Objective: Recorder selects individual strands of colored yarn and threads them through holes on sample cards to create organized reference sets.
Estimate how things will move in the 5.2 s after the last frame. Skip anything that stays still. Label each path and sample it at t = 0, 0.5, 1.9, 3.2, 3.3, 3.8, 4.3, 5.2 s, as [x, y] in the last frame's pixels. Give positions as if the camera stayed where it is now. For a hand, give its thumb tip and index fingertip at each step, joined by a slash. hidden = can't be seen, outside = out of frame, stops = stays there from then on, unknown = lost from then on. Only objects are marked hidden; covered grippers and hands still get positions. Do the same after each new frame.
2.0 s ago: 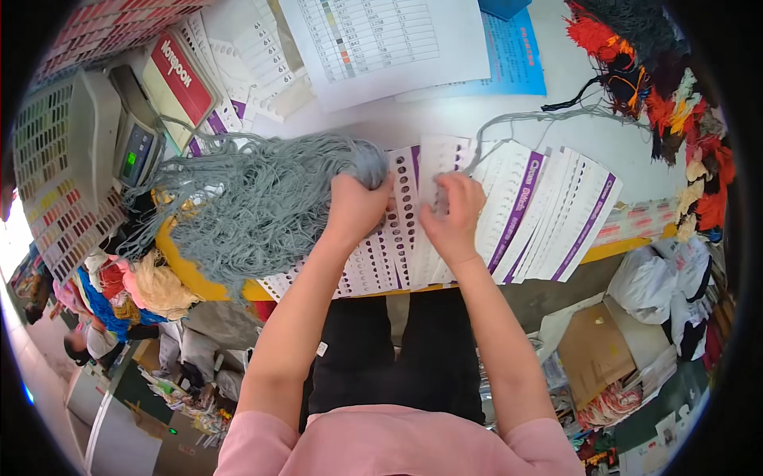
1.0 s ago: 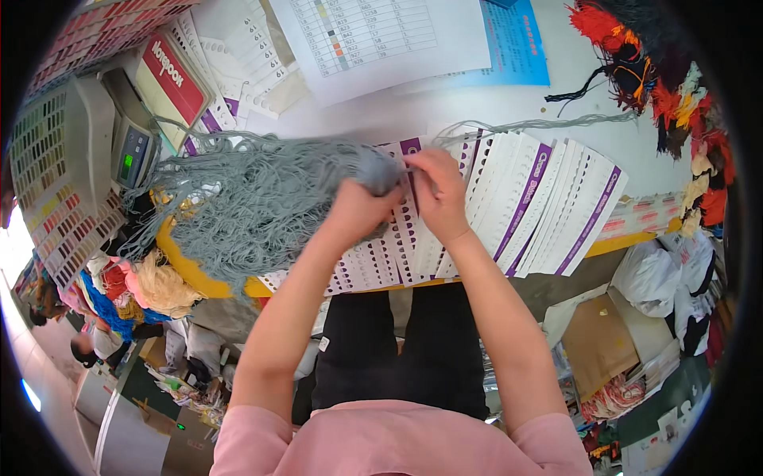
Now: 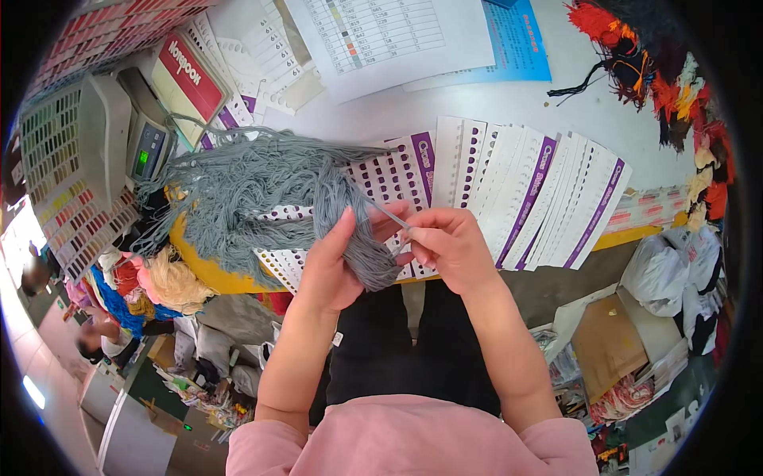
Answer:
large bundle of gray yarn: [324, 208] [330, 208] [256, 220] [325, 157] [321, 159] [315, 157] [317, 168] [338, 205]
gray yarn strand: [391, 217] hidden [605, 141] [551, 121] [552, 120] [535, 122] [495, 129] hidden
white and purple punched sample card: hidden hidden [438, 196] [431, 200] [421, 201] [417, 208] [430, 211] [416, 188]
left hand: [353, 210]/[393, 205] [365, 214]/[403, 208] [305, 222]/[314, 217] [412, 158]/[407, 171] [402, 167]/[396, 177] [397, 162]/[398, 164] [355, 176]/[355, 174] [370, 213]/[415, 208]
right hand: [415, 230]/[405, 236] [412, 235]/[401, 239] [576, 163]/[573, 152] [454, 179]/[453, 167] [454, 172]/[454, 157] [415, 187]/[416, 155] [417, 172]/[419, 146] [424, 235]/[415, 238]

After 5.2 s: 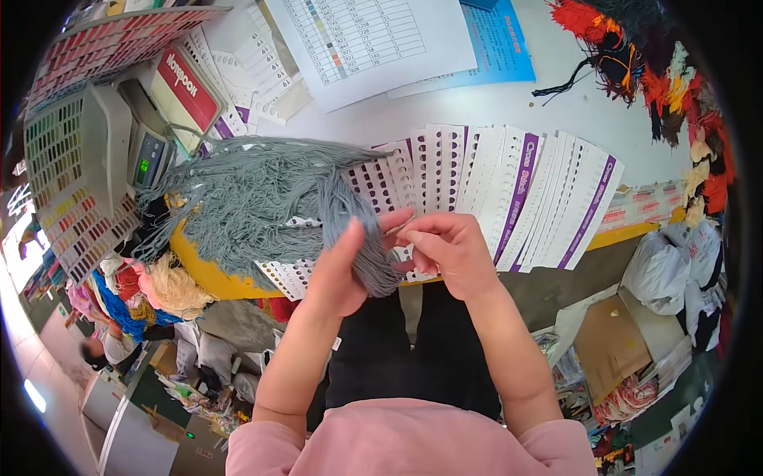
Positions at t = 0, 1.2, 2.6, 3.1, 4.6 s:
large bundle of gray yarn: [328, 208] [336, 210] [257, 226] [317, 168] [278, 202]
gray yarn strand: hidden [405, 234] [593, 125] [539, 101] [360, 151]
white and purple punched sample card: [420, 184] [420, 184] [420, 184] [422, 200] [419, 209]
left hand: [358, 215]/[403, 210] [393, 242]/[401, 228] [303, 221]/[314, 217] [404, 166]/[401, 167] [327, 199]/[338, 191]
right hand: [411, 236]/[403, 239] [426, 247]/[419, 247] [552, 165]/[546, 155] [436, 176]/[438, 155] [410, 175]/[407, 147]

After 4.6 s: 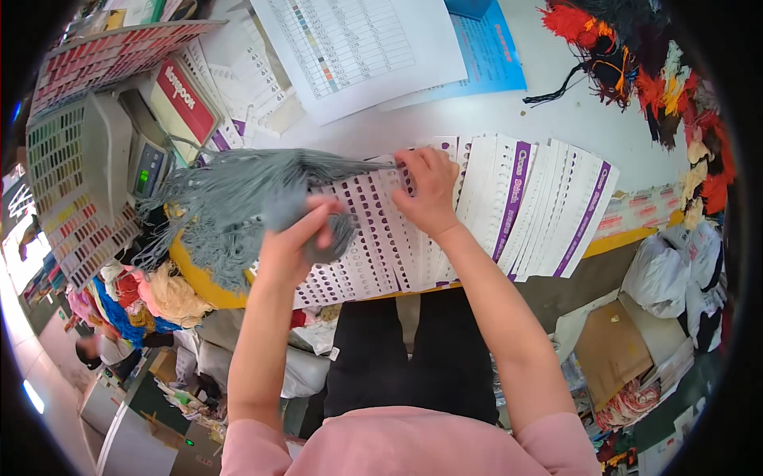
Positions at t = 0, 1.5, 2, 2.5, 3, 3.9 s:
large bundle of gray yarn: [272, 214] [331, 213] [326, 209] [327, 209] [326, 206] [218, 303]
white and purple punched sample card: [411, 220] [406, 189] stops
left hand: [319, 212]/[330, 204] [365, 219]/[397, 212] [369, 223]/[405, 217] [375, 225]/[409, 217] [376, 222]/[412, 211] [220, 320]/[225, 343]
right hand: [403, 187]/[400, 158] [412, 239]/[405, 241] [430, 238]/[420, 245] [413, 247]/[401, 240] [417, 234]/[407, 235] [638, 178]/[632, 159]

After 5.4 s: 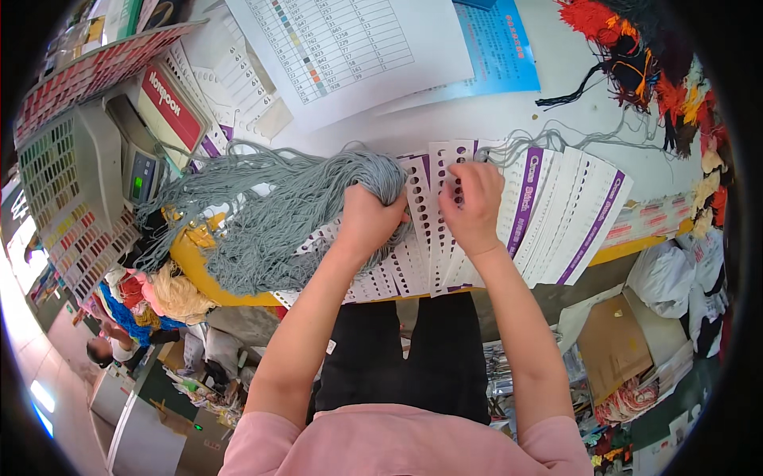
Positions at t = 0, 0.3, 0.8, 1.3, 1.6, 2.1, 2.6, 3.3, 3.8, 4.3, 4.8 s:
large bundle of gray yarn: [320, 196] [322, 197] [317, 206] [227, 252] [284, 253] [330, 246] [331, 243] [330, 244] [232, 256] [315, 196] [322, 191]
gray yarn strand: [554, 137] [549, 142] [525, 128] [311, 181] hidden hidden hidden hidden hidden hidden hidden
gray yarn strand: hidden hidden hidden hidden hidden [400, 247] [408, 245] [407, 250] [556, 156] [571, 133] [567, 136]
white and purple punched sample card: [418, 220] [419, 224] [420, 226] [425, 236] [415, 213] [415, 213] [415, 213] [415, 213] [415, 213] hidden hidden
white and purple punched sample card: hidden hidden hidden hidden hidden hidden hidden [438, 236] [438, 236] [440, 218] [439, 217]
left hand: [404, 191]/[402, 194] [404, 179]/[405, 186] [376, 203]/[391, 201] [144, 244]/[152, 241] [335, 283]/[359, 265] [371, 251]/[403, 241] [378, 250]/[401, 249] [386, 256]/[409, 247] [187, 297]/[189, 286] [428, 170]/[430, 168] [430, 179]/[424, 179]
right hand: [448, 189]/[450, 172] [419, 201]/[421, 171] [431, 188]/[426, 176] [406, 190]/[413, 157] [422, 210]/[428, 196] [424, 258]/[415, 262] [408, 272]/[398, 270] [426, 269]/[420, 267] [695, 211]/[691, 213] [452, 183]/[455, 176] [447, 200]/[451, 187]

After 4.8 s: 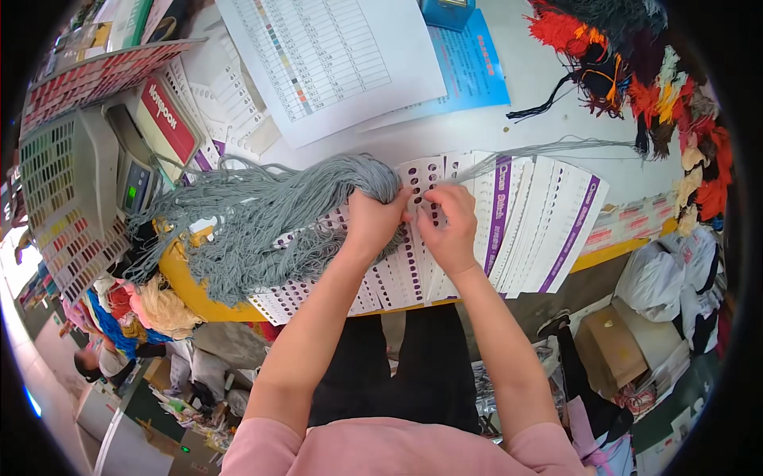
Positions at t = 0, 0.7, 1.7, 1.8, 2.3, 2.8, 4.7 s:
large bundle of gray yarn: [308, 205] [309, 206] [312, 207] [257, 233] [174, 291] [203, 359] [256, 270]
gray yarn strand: [542, 148] [541, 149] [498, 153] [345, 187] [305, 181] hidden hidden
white and purple punched sample card: [418, 228] [417, 233] [422, 235] [423, 233] [399, 245] hidden hidden
left hand: [410, 193]/[404, 193] [399, 198]/[397, 205] [348, 204]/[346, 203] [223, 218]/[228, 214] [108, 373]/[107, 368] [256, 413]/[280, 402] [297, 255]/[306, 256]
right hand: [426, 212]/[430, 199] [429, 203]/[436, 180] [412, 197]/[417, 171] [405, 199]/[413, 167] [374, 199]/[384, 193] [333, 128]/[326, 79] [568, 171]/[562, 163]

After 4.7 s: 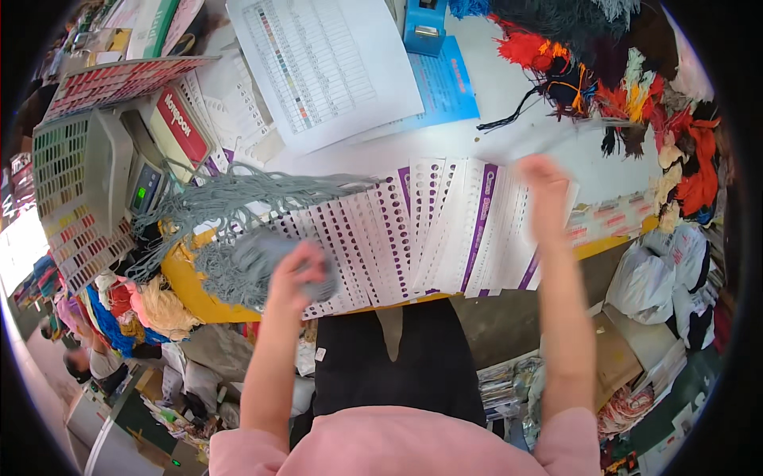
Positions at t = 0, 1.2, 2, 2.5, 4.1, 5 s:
large bundle of gray yarn: [260, 262] [321, 208] [253, 258] [330, 231] [272, 265] [327, 199]
gray yarn strand: [566, 129] [511, 148] [345, 180] hidden hidden hidden
gray yarn strand: hidden hidden hidden [391, 234] [581, 140] [523, 134]
white and purple punched sample card: [398, 236] [416, 229] [426, 236] [413, 207] [413, 207] hidden
white and purple punched sample card: hidden hidden hidden [434, 203] [434, 203] [425, 222]
left hand: [297, 250]/[305, 251] [360, 194]/[377, 184] [293, 274]/[305, 258] [371, 230]/[402, 226] [297, 257]/[305, 267] [413, 183]/[413, 188]
right hand: [536, 173]/[531, 166] [418, 201]/[419, 186] [412, 206]/[419, 178] [414, 245]/[406, 249] [534, 182]/[533, 175] [420, 208]/[423, 179]

